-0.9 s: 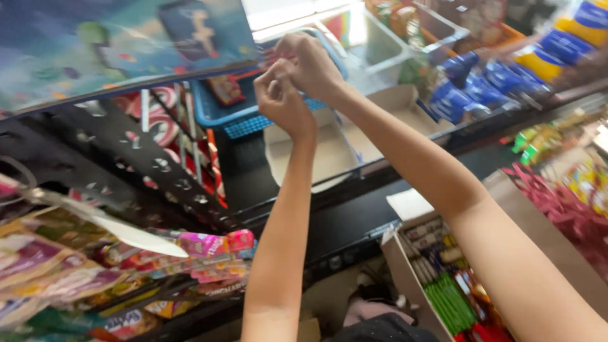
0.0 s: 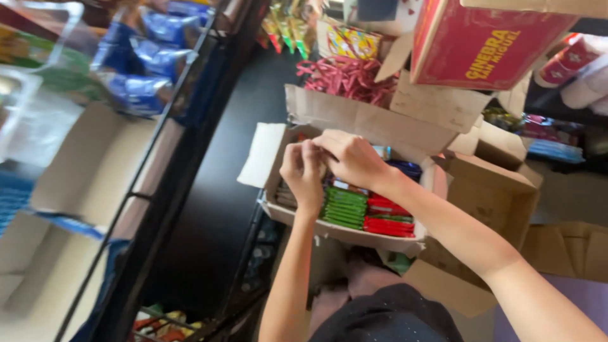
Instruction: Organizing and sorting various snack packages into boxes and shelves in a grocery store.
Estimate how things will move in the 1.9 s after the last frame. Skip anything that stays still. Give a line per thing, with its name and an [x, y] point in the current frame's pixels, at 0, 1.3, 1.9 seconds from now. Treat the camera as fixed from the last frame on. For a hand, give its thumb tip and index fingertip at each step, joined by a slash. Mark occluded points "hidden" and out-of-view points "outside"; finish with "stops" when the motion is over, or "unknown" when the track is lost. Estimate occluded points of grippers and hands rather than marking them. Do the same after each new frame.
left hand: [307, 145]/[313, 152] [371, 173]/[372, 170] [372, 178]/[375, 174]
right hand: [320, 155]/[315, 147] [394, 194]/[394, 187] [391, 199]/[387, 188]

